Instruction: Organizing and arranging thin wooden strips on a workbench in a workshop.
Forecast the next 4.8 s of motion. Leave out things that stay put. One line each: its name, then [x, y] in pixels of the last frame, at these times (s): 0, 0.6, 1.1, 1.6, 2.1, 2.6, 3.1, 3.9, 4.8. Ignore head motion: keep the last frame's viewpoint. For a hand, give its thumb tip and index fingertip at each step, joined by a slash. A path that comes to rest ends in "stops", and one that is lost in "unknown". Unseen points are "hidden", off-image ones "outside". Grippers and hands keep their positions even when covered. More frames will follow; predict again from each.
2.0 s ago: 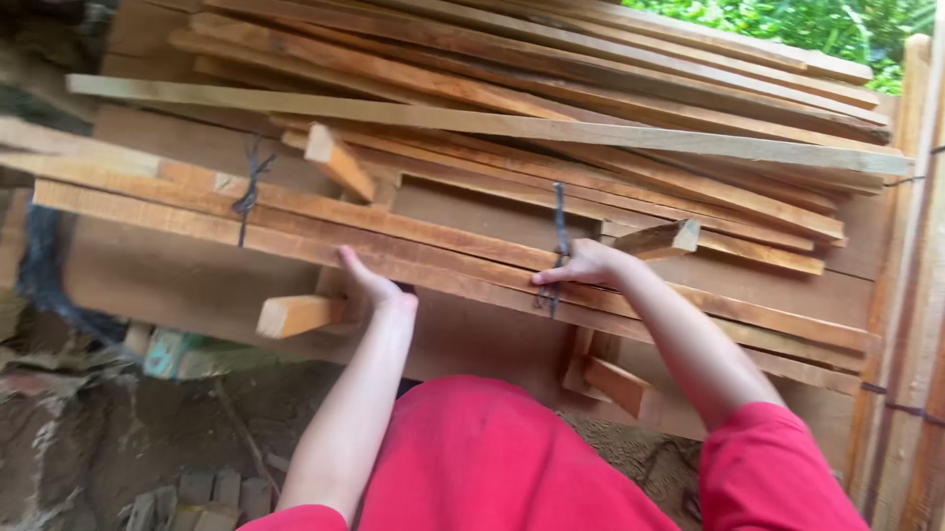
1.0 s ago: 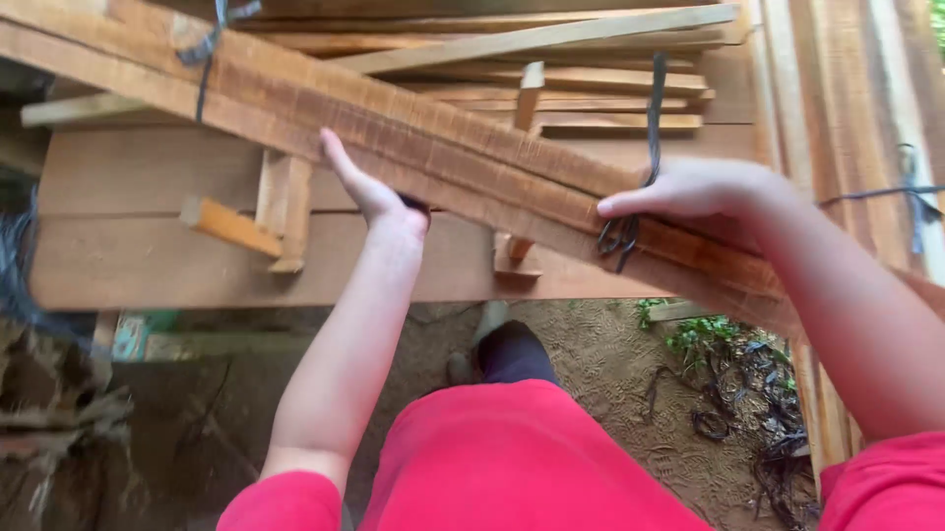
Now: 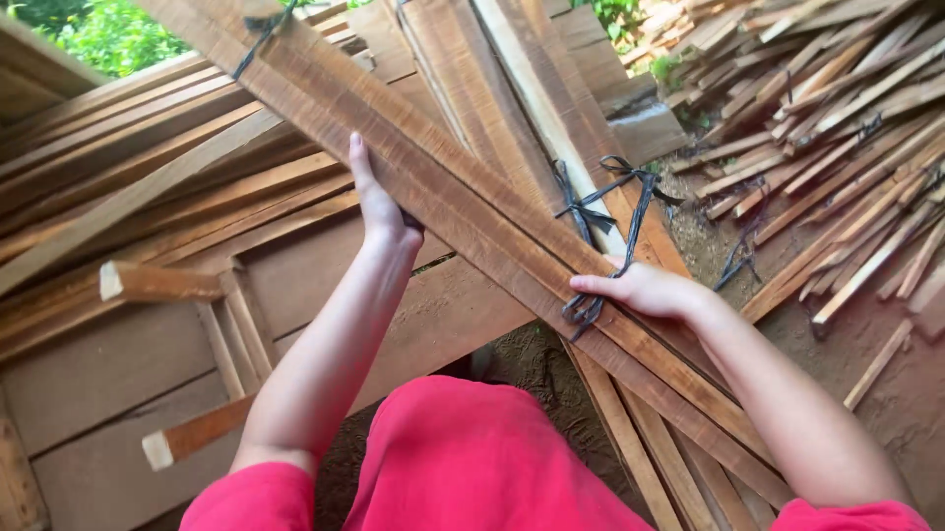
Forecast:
tied bundle of wooden strips: [458, 207] [527, 170] [536, 187] [546, 189] [558, 209] [571, 214] [565, 212] [557, 220] [623, 144]
left hand: [354, 138]/[393, 146] outside/[492, 3] outside/[489, 21] [554, 36]/outside [570, 73]/[536, 5] [575, 66]/[534, 1] [570, 63]/outside [557, 64]/[526, 12] [358, 119]/[315, 88]
right hand: [567, 285]/[573, 284] [586, 192]/[592, 225] [595, 187]/[626, 229] [557, 218]/[643, 164] [564, 237]/[611, 169] [573, 239]/[620, 168] [569, 246]/[615, 171] [543, 237]/[596, 186] [588, 174]/[629, 108]

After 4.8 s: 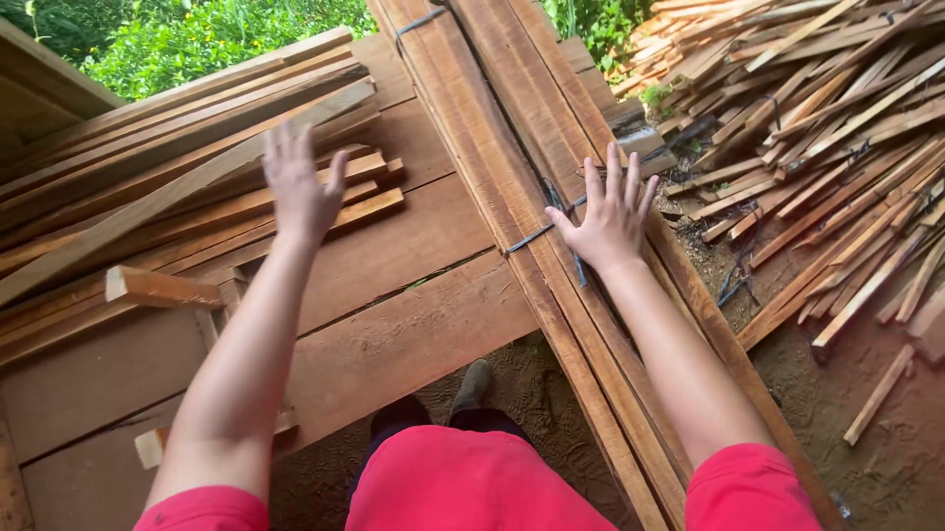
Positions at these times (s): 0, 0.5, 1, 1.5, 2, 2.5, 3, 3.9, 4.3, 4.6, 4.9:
tied bundle of wooden strips: [598, 184] [643, 115] [643, 115] [643, 115] hidden hidden hidden hidden hidden hidden hidden
long pale wooden strip: [148, 204] [148, 204] [148, 204] [148, 204] [148, 204] [148, 204] [53, 307] [75, 339] stops
brown saw-marked wooden strip: hidden hidden [130, 211] [130, 211] [130, 211] [130, 211] [130, 211] [127, 259] [130, 286] [158, 284] [146, 290]
left hand: [349, 157]/[313, 129] [27, 323]/outside outside outside outside outside outside [36, 296]/[42, 292] [48, 321]/[35, 328] [96, 343]/[79, 318] [57, 304]/[45, 289]
right hand: [553, 215]/[589, 160] [295, 270]/[307, 213] [134, 331]/[131, 286] [137, 287]/[167, 273] [144, 258]/[169, 252] [145, 258]/[167, 254] [113, 290]/[150, 266] [113, 248]/[142, 229] [145, 287]/[152, 256] [159, 299]/[147, 234] [119, 304]/[146, 243]

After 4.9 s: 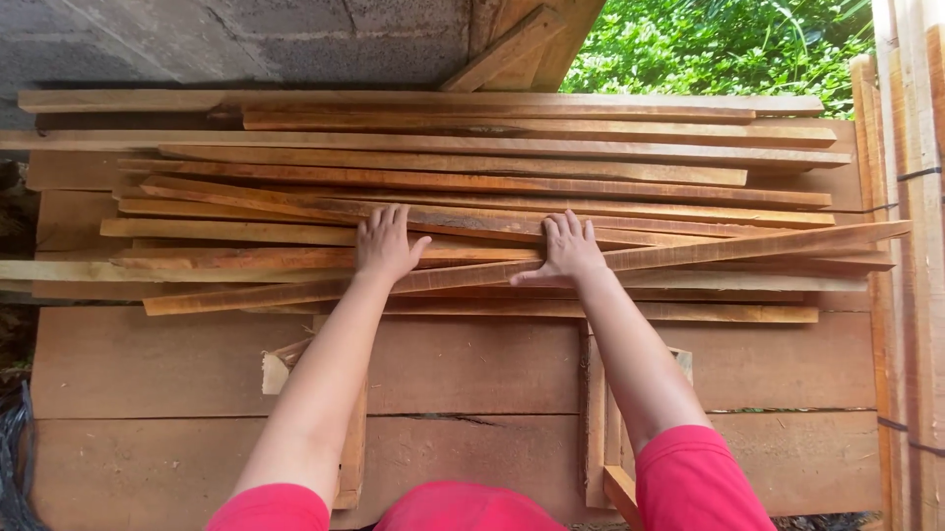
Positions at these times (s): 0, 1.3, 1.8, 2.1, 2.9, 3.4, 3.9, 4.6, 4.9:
reddish wooden strip with pointed end: [480, 181] [509, 194] [450, 455] [430, 493] [463, 393] [456, 407] [454, 471] [454, 498] [457, 508]
left hand: [427, 238]/[406, 210] [387, 198]/[376, 175] [371, 410]/[364, 380] [375, 457]/[365, 430] [390, 386]/[391, 363] [415, 392]/[401, 371] [411, 453]/[396, 430] [401, 497]/[393, 464] [409, 494]/[397, 472]
right hand: [514, 281]/[544, 222] [543, 204]/[570, 183] [561, 393]/[580, 371] [542, 443]/[555, 413] [514, 395]/[515, 368] [497, 399]/[509, 378] [492, 462]/[506, 438] [498, 486]/[512, 463] [496, 493]/[517, 475]

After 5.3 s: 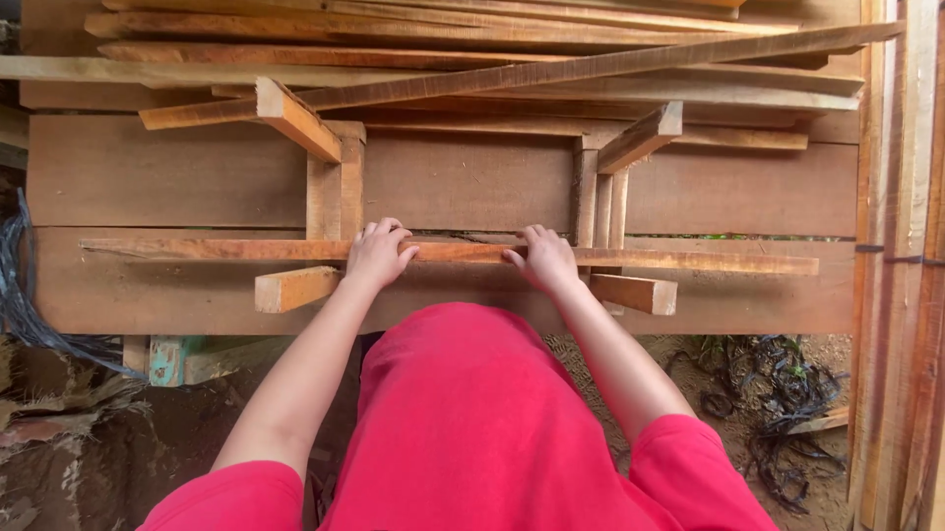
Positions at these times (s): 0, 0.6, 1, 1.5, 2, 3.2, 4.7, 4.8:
reddish wooden strip with pointed end: [455, 252] [456, 257] [454, 258] [455, 264] [459, 268] stops
brown saw-marked wooden strip: [521, 74] [521, 74] [521, 74] [521, 74] [521, 74] [512, 92] [478, 48] [471, 82]
left hand: [413, 250]/[409, 238] [431, 270]/[411, 246] [427, 269]/[403, 254] [427, 278]/[405, 261] [428, 283]/[406, 266] [402, 123]/[400, 97] [390, 60]/[365, 26] [392, 84]/[366, 67]
right hand: [508, 254]/[520, 238] [503, 267]/[515, 250] [500, 269]/[515, 251] [499, 275]/[515, 257] [498, 279]/[513, 262] [528, 98]/[526, 70] [533, 68]/[554, 50] [531, 100]/[556, 96]

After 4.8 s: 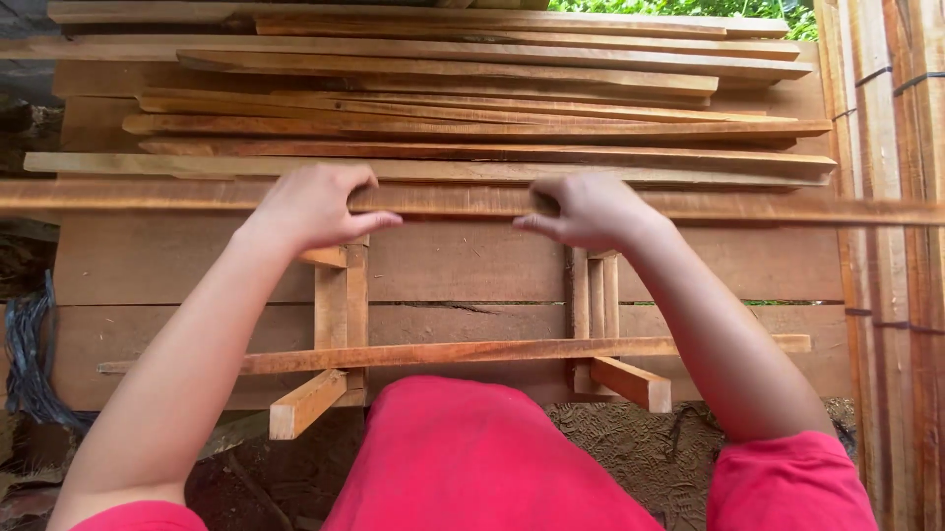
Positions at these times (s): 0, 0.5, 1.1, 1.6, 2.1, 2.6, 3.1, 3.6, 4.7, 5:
brown saw-marked wooden strip: [465, 202] [460, 252] [462, 269] [456, 304] [454, 336] [458, 319] [456, 337] [455, 339] [455, 346] [455, 346]
left hand: [393, 217]/[369, 195] [403, 273]/[408, 245] [417, 284]/[418, 266] [427, 301]/[418, 297] [421, 335]/[414, 327] [425, 329]/[419, 312] [427, 339]/[421, 326] [427, 338]/[419, 328] [437, 223]/[435, 219] [432, 167]/[421, 144]
right hand: [520, 224]/[544, 212] [507, 273]/[512, 248] [501, 280]/[506, 257] [485, 304]/[501, 295] [487, 336]/[500, 324] [500, 331]/[509, 313] [488, 342]/[499, 324] [490, 344]/[499, 325] [512, 190]/[525, 179] [518, 160]/[535, 142]

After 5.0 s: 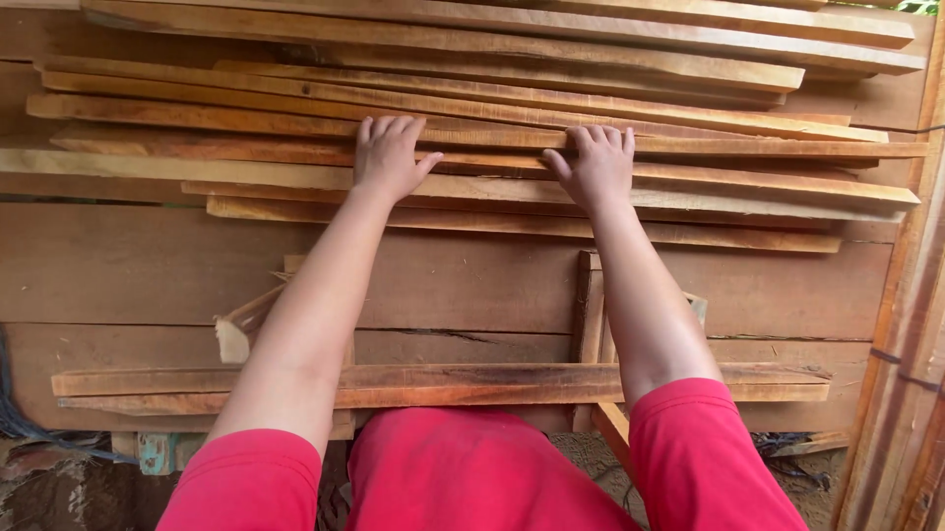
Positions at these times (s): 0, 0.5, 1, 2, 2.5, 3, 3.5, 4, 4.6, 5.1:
light wooden strip with bark edge: [554, 100] [554, 100] [562, 93] [413, 423] [384, 401] [427, 366] [464, 323] [460, 362] [457, 367] [460, 371]
left hand: [435, 155]/[420, 121] [396, 115]/[387, 125] [429, 95]/[420, 76] [418, 377]/[402, 324] [417, 381]/[397, 345] [422, 358]/[411, 331] [426, 314]/[423, 293] [427, 334]/[418, 323] [420, 349]/[409, 330] [425, 347]/[408, 332]
right hand: [546, 155]/[571, 132] [557, 112]/[572, 112] [571, 104]/[586, 89] [512, 387]/[534, 333] [491, 375]/[502, 350] [489, 357]/[499, 333] [489, 322]/[506, 291] [492, 350]/[509, 330] [496, 359]/[509, 342] [492, 362]/[513, 347]

